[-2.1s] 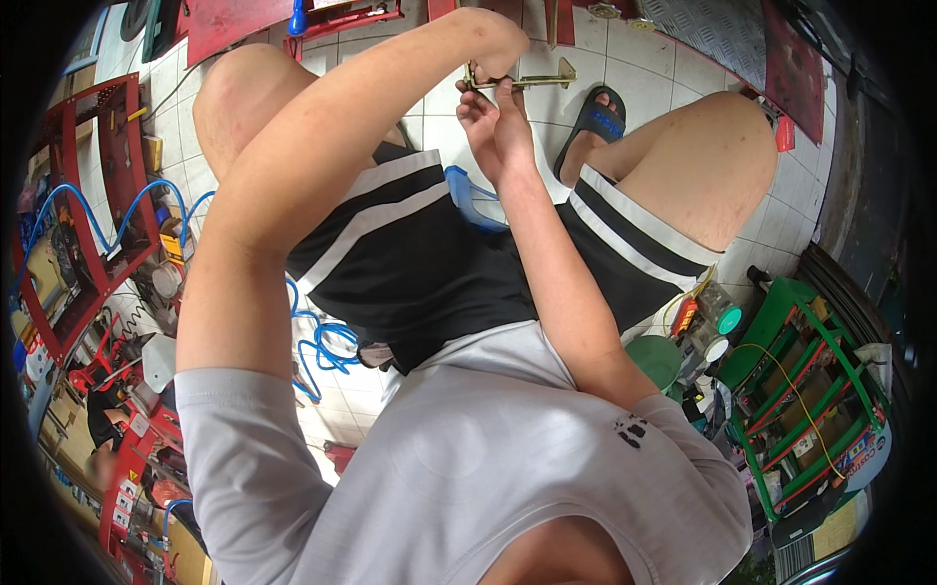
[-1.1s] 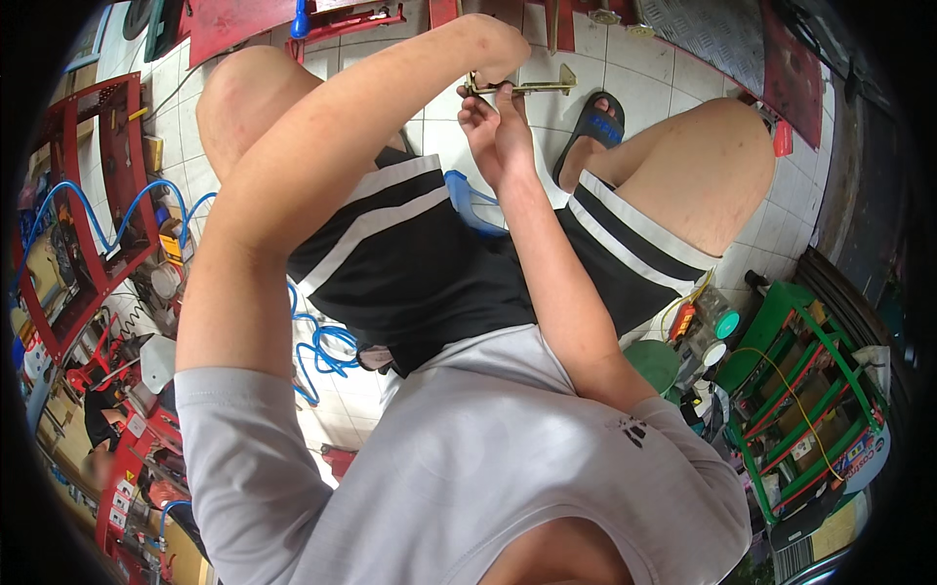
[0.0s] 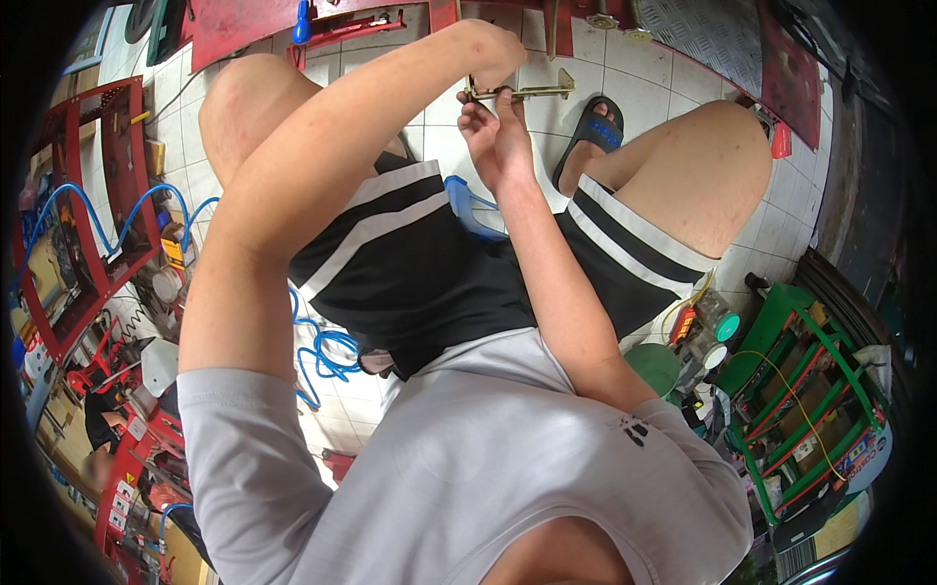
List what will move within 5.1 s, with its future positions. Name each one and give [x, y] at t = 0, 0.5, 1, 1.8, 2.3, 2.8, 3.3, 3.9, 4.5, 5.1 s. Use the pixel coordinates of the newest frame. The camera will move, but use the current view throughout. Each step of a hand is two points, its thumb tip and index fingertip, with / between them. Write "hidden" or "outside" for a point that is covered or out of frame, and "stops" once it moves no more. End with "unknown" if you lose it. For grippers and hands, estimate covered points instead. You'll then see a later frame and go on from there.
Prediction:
brass-coloured metal bracket: [521, 92] [521, 91] [520, 92] [521, 92] [519, 92] [517, 93] [497, 91] [498, 94] [516, 86] [514, 95]
left hand: [476, 81]/[478, 77] [475, 80]/[476, 74] [476, 76]/[477, 75] [473, 76]/[476, 76] [473, 78]/[475, 76] [508, 57]/[510, 50] outside outside [457, 91]/[451, 86] [457, 91]/[455, 85]
right hand: [508, 89]/[496, 87] [509, 90]/[496, 88] [509, 91]/[492, 86] [509, 91]/[494, 87] [508, 91]/[491, 86] [503, 90]/[492, 88] [466, 85]/[465, 86] [468, 89]/[468, 89] [494, 85]/[491, 86] [485, 92]/[486, 90]

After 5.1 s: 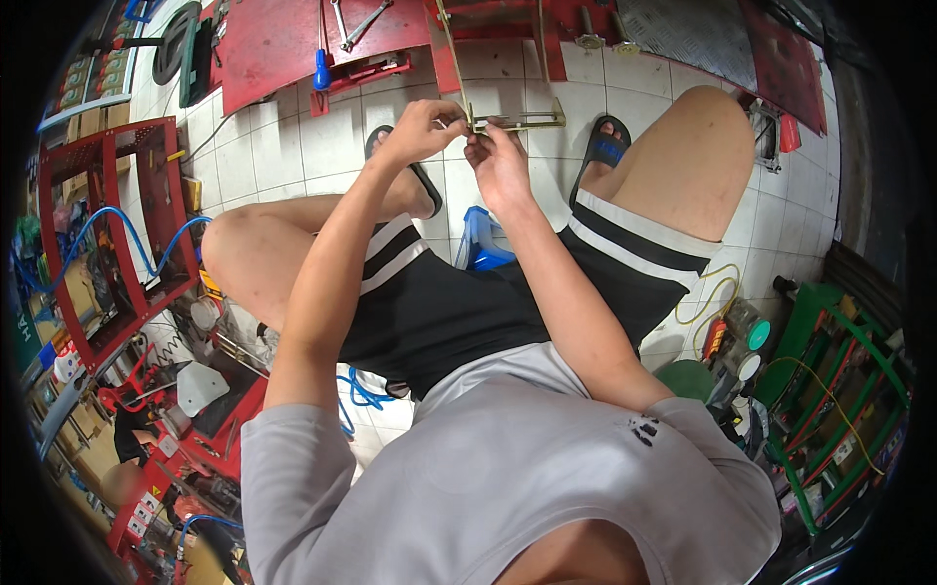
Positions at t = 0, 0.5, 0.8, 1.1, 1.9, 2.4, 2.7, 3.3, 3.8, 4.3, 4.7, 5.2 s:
brass-coloured metal bracket: [517, 123] [511, 124] [505, 126] [495, 125] [560, 127] outside [602, 2] outside outside outside outside outside
left hand: [464, 125]/[463, 119] [458, 81]/[450, 91] [573, 35]/[562, 31] [568, 21]/[567, 18] [512, 89]/[520, 71] [540, 46]/[529, 49] outside outside outside outside outside outside
right hand: [490, 123]/[491, 121] [480, 127]/[483, 125] [467, 127]/[471, 126] [455, 127]/[459, 129] [527, 141]/[530, 125] outside/[579, 7] [622, 10]/[616, 23] outside outside outside outside outside

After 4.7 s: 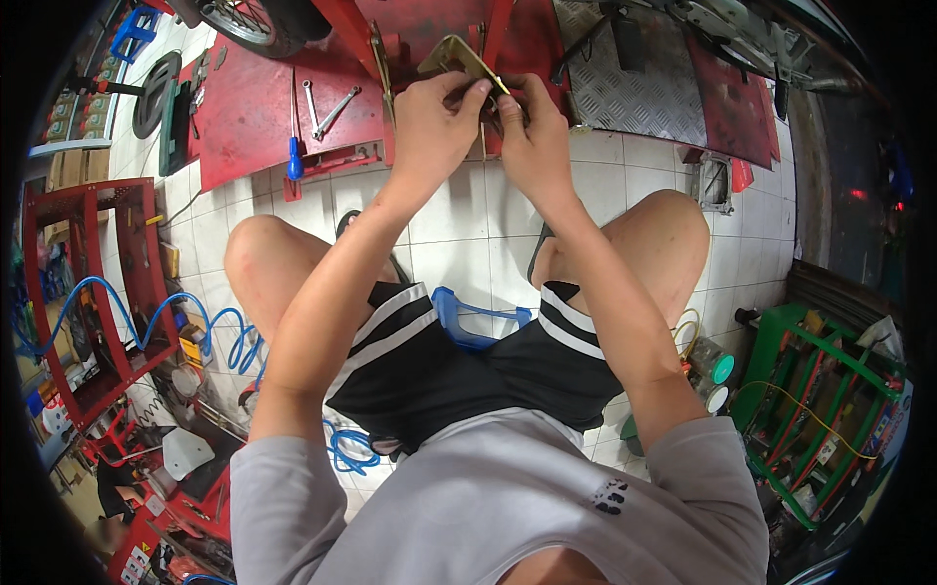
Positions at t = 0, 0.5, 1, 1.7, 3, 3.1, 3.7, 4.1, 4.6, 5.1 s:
brass-coloured metal bracket: [476, 70] [484, 75] [483, 77] [486, 78] [655, 79] [651, 75] [567, 63] [524, 79] [528, 76] [533, 82]
left hand: [485, 88]/[481, 83] [495, 93]/[486, 73] [490, 95]/[483, 78] [497, 92]/[494, 72] [510, 108]/[510, 98] [508, 105]/[507, 95] [540, 65]/[556, 52] [509, 89]/[532, 72] [525, 89]/[545, 67] [538, 93]/[552, 68]
right hand: [502, 96]/[504, 84] [520, 88]/[500, 85] [518, 89]/[499, 84] [519, 90]/[500, 87] [686, 105]/[670, 94] [687, 103]/[669, 90] [621, 82]/[602, 79] [574, 79]/[553, 92] [576, 76]/[554, 88] [578, 76]/[552, 79]

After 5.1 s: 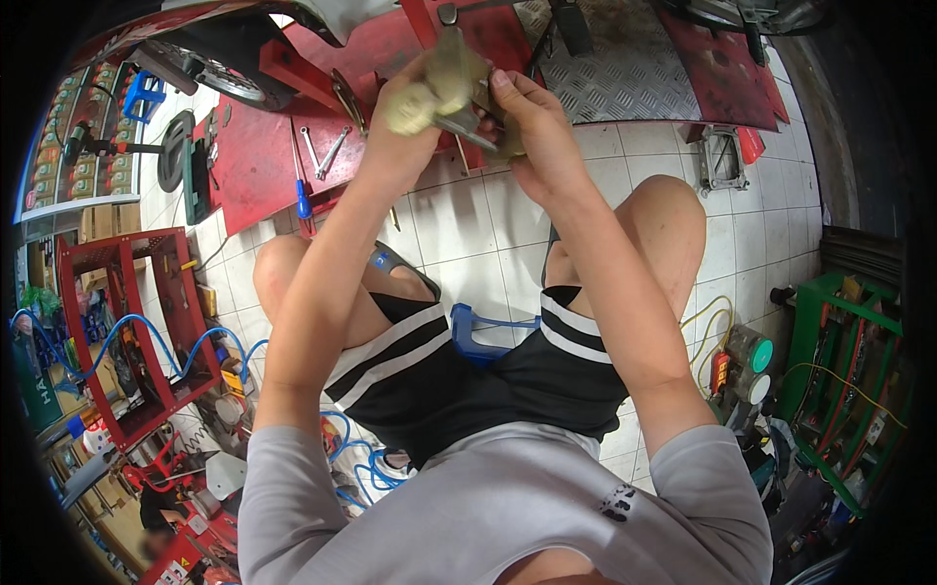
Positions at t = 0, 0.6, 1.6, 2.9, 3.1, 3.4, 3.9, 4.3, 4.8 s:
brass-coloured metal bracket: [457, 94] [484, 67] [454, 98] [460, 117] [461, 120] [469, 119] [459, 110] [455, 115] [463, 131]
small silver bolt: hidden [421, 77] [453, 97] [460, 93] [459, 92] [457, 94] [453, 98] stops
left hand: [466, 102]/[471, 75] [419, 81]/[405, 72] [433, 114]/[440, 97] [449, 105]/[452, 84] [451, 103]/[452, 85] [455, 101]/[450, 86] [443, 100]/[441, 92] [440, 110]/[442, 89] [451, 107]/[446, 90]
right hand: [496, 75]/[476, 85] [490, 95]/[479, 70] [460, 115]/[453, 113] [471, 92]/[454, 93] [472, 94]/[457, 98] [481, 92]/[462, 100] [464, 104]/[455, 103] [459, 103]/[451, 97] [466, 103]/[456, 111]

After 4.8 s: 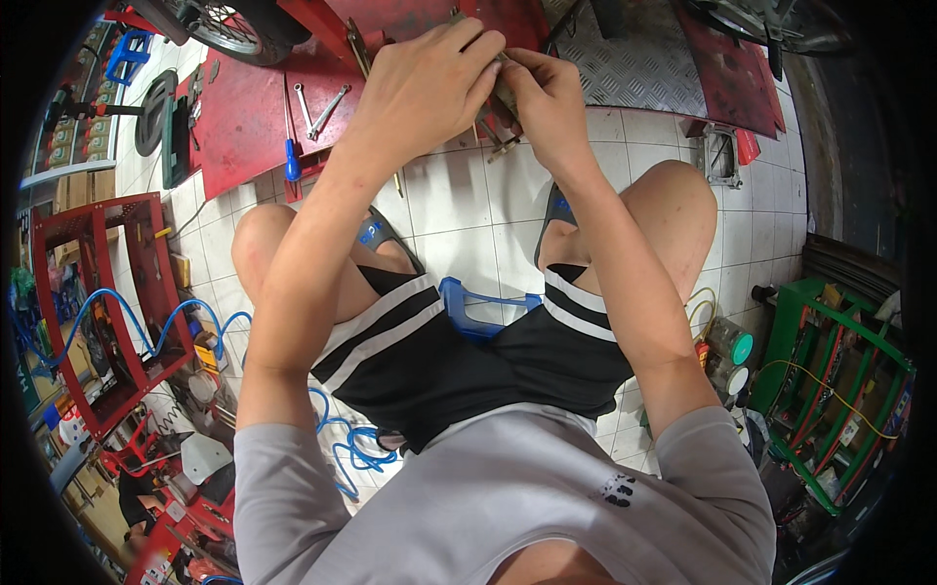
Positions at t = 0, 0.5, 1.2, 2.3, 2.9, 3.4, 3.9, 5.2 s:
brass-coloured metal bracket: [498, 94] [490, 88] [491, 88] [484, 85] [485, 87] [485, 87] [484, 87] [502, 66]
small silver bolt: [490, 60] [489, 60] [492, 61] [483, 67] [482, 68] [482, 68] [485, 66] [465, 29]
left hand: [491, 66]/[488, 48] [482, 71]/[481, 50] [480, 73]/[480, 50] [476, 78]/[478, 50] [477, 80]/[478, 55] [473, 78]/[479, 51] [471, 78]/[478, 51] [468, 44]/[464, 21]
right hand: [504, 66]/[488, 73] [499, 67]/[483, 68] [500, 67]/[484, 70] [498, 69]/[486, 75] [497, 70]/[484, 76] [496, 71]/[484, 76] [497, 71]/[484, 74] [529, 50]/[517, 51]

